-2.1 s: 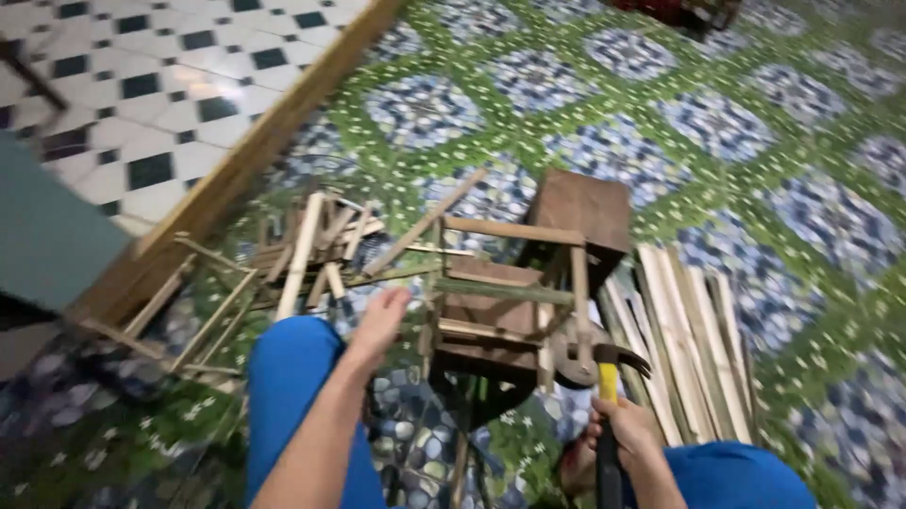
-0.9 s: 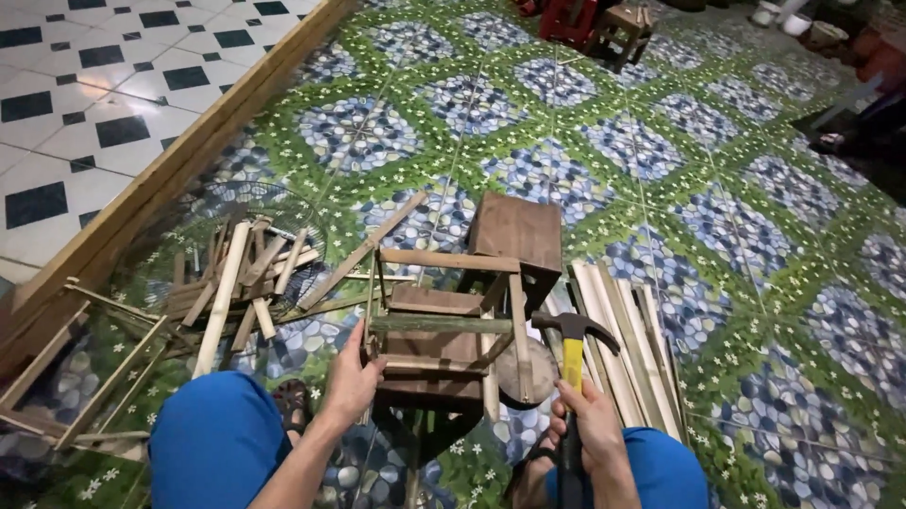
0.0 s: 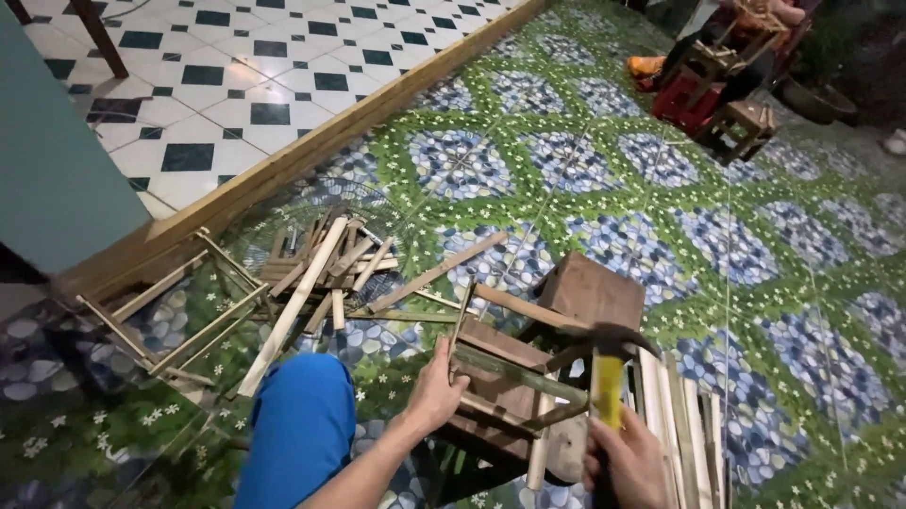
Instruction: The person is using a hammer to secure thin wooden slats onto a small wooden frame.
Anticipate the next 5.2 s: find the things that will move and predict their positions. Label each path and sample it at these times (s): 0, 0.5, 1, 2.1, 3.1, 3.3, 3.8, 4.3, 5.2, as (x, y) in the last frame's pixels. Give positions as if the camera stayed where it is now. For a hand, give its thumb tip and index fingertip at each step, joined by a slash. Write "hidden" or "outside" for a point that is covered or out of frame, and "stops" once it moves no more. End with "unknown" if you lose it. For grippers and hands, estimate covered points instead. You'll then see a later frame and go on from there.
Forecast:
claw hammer with yellow and black handle: (607, 400) (521, 347) (657, 424) (570, 473) (566, 471) (561, 487) (547, 468) (550, 467) (571, 496)
small wooden frame with green bamboo slat: (521, 370) (521, 367) (520, 368) (496, 356) (505, 360) (508, 360) stops
left hand: (460, 380)/(443, 336) (452, 382)/(449, 342) (459, 380)/(450, 336) (422, 391)/(420, 384) (422, 397)/(428, 388) (426, 396)/(432, 386) (426, 396)/(430, 392) (423, 402)/(432, 377) (422, 400)/(437, 377)
right hand: (595, 424)/(593, 409) (510, 348)/(513, 344) (641, 423)/(640, 418) (559, 467)/(559, 470) (555, 474)/(557, 469) (551, 494)/(553, 488) (538, 476)/(546, 468) (539, 479)/(545, 473) (561, 501)/(558, 504)

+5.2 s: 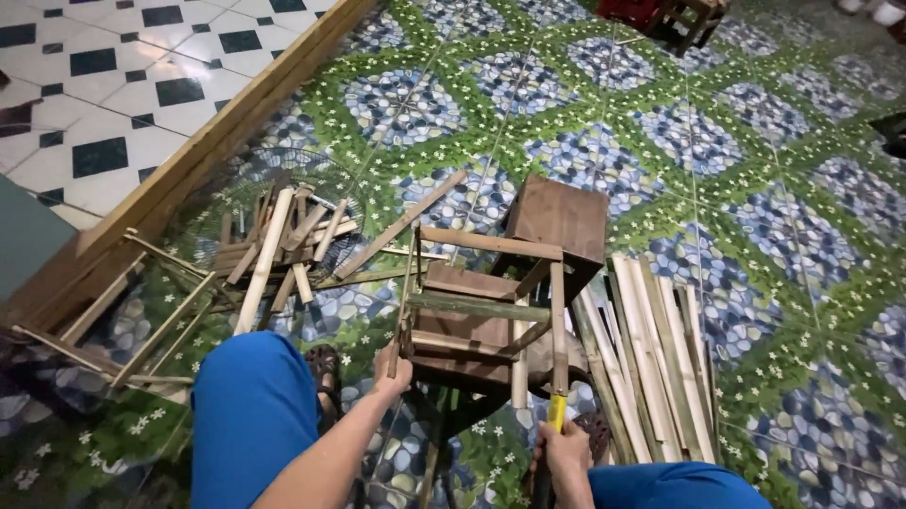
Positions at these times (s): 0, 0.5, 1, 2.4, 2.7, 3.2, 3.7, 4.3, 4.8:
claw hammer with yellow and black handle: (555, 421) (556, 425) (547, 428) (544, 412) (550, 414) (566, 407) (619, 335) (597, 286) (592, 292)
left hand: (394, 363)/(406, 338) (394, 364)/(404, 344) (401, 361)/(409, 342) (413, 358)/(406, 348) (409, 361)/(407, 353) (409, 350)/(410, 354) (387, 282)/(385, 274) (420, 289)/(410, 258) (425, 286)/(414, 265)
right hand: (545, 428)/(543, 431) (545, 427)/(543, 428) (539, 430)/(535, 432) (532, 411)/(532, 414) (539, 412)/(536, 416) (549, 412)/(546, 417) (608, 347)/(606, 348) (588, 298)/(588, 287) (583, 306)/(581, 295)

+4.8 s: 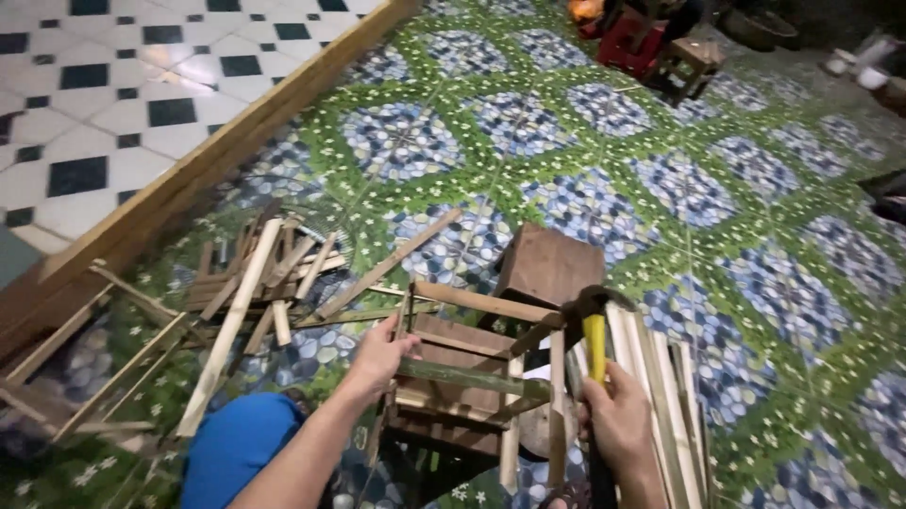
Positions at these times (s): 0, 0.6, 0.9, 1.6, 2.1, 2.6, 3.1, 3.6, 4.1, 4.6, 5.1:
claw hammer with yellow and black handle: (597, 368) (627, 405) (614, 450) (599, 447) (621, 441) (603, 369) (601, 363) (549, 363) (433, 315) (435, 312) (467, 374)
small wooden frame with green bamboo slat: (474, 378) (473, 381) (475, 364) (478, 360) (482, 360) (479, 372) (482, 375) (471, 378) (480, 377) (486, 376) (469, 373)
left hand: (414, 342)/(403, 315) (412, 344)/(413, 336) (405, 357)/(404, 324) (406, 356)/(406, 334) (406, 349)/(406, 330) (417, 339)/(403, 308) (422, 331)/(406, 299) (415, 329)/(414, 299) (427, 315)/(434, 309) (436, 318)/(432, 312) (400, 306)/(406, 323)
right hand: (587, 384)/(584, 369) (616, 414)/(613, 401) (602, 469)/(605, 434) (587, 465)/(587, 450) (613, 445)/(606, 433) (590, 376)/(593, 356) (589, 376)/(593, 354) (539, 381)/(535, 361) (424, 333)/(426, 310) (432, 334)/(430, 310) (457, 397)/(458, 366)

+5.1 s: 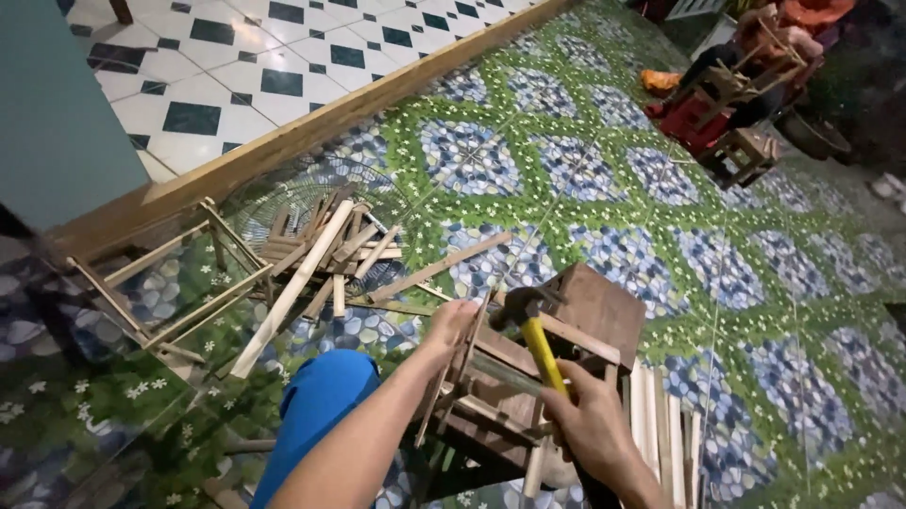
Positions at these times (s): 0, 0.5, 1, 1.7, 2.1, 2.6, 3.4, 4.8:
claw hammer with yellow and black handle: (552, 375) (490, 373) (492, 377) outside (577, 505) (565, 488) (572, 489) (578, 494)
small wooden frame with green bamboo slat: (521, 382) (519, 395) (536, 399) (536, 377) (513, 371) (517, 376) (520, 379) (517, 366)
left hand: (473, 304)/(475, 321) (447, 384)/(461, 390) (473, 392)/(480, 384) (436, 411)/(434, 393) (424, 393)/(421, 378) (416, 399)/(420, 383) (420, 403)/(426, 392) (432, 390)/(416, 368)
right hand: (543, 392)/(541, 367) (488, 392)/(489, 387) (493, 407)/(497, 394) outside (567, 508)/(566, 504) (555, 497)/(556, 497) (558, 495)/(557, 499) (567, 487)/(565, 491)

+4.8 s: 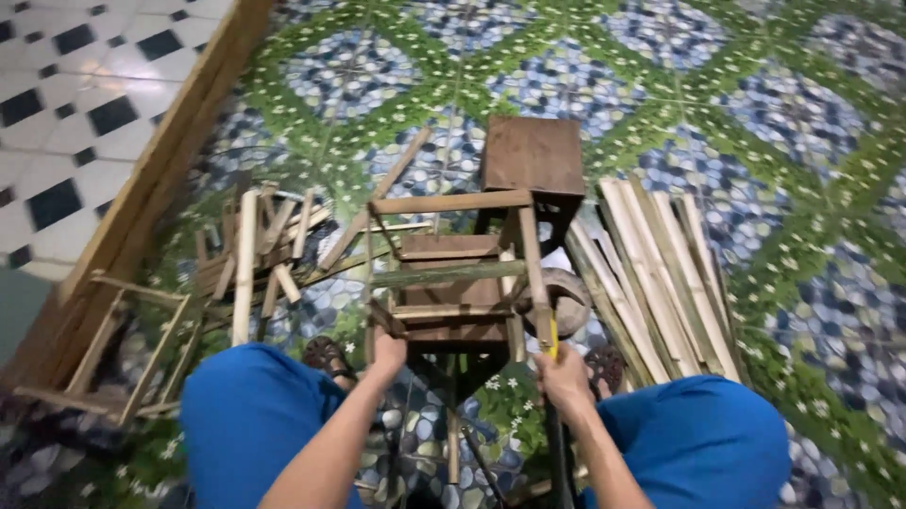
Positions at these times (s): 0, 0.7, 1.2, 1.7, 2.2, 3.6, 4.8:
claw hammer with yellow and black handle: (552, 356) (570, 297) (548, 290) (548, 289) (575, 248) (554, 249) (575, 253)
small wooden frame with green bamboo slat: (453, 274) (451, 293) (453, 308) (455, 310) (435, 292) stops
left hand: (405, 331)/(385, 320) (370, 318)/(361, 316) (386, 321)/(384, 322) (384, 315)/(388, 322) (333, 210)/(337, 207) (372, 223)/(377, 210) (371, 253)/(357, 240)
right hand: (539, 356)/(541, 359) (562, 305)/(560, 307) (530, 296)/(530, 293) (536, 298)/(536, 296) (566, 257)/(566, 245) (547, 258)/(554, 243) (567, 254)/(563, 255)

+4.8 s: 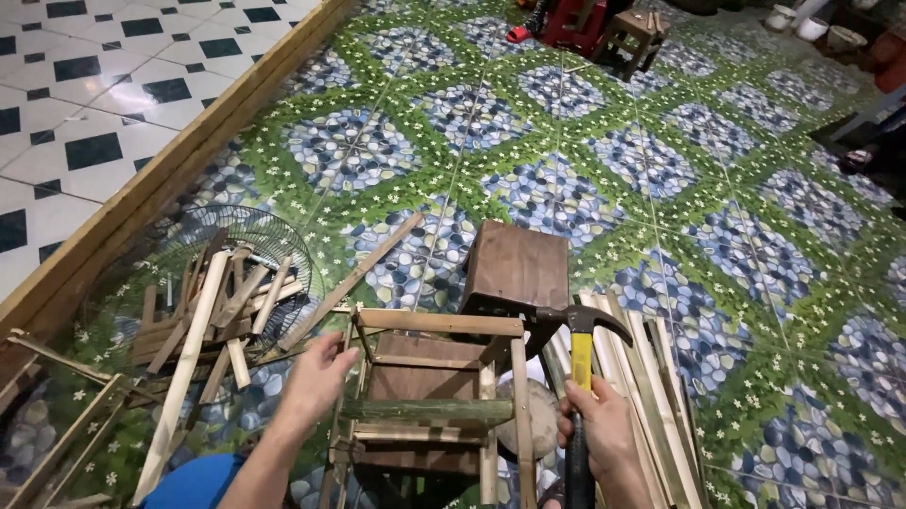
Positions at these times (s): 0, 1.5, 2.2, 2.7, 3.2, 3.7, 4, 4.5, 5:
claw hammer with yellow and black handle: (580, 385) (566, 377) (604, 468) outside (508, 490) (513, 481) (511, 486) (518, 454) (522, 450)
small wooden frame with green bamboo slat: (428, 409) (432, 406) (440, 384) (438, 390) (446, 383) (451, 379) (450, 386) (449, 389) (443, 394)
left hand: (355, 355)/(340, 332) (362, 323)/(359, 314) (343, 386)/(336, 363) (367, 428)/(364, 391) (366, 417)/(360, 386) (371, 414)/(362, 390) (373, 421)/(363, 401) (371, 421)/(359, 387) (368, 424)/(356, 412)
right hand: (572, 384)/(566, 384) (557, 390)/(558, 379) (596, 457)/(595, 463) outside (498, 487)/(497, 481) (505, 485)/(501, 479) (503, 490)/(497, 489) (502, 463)/(500, 466) (507, 461)/(505, 465)

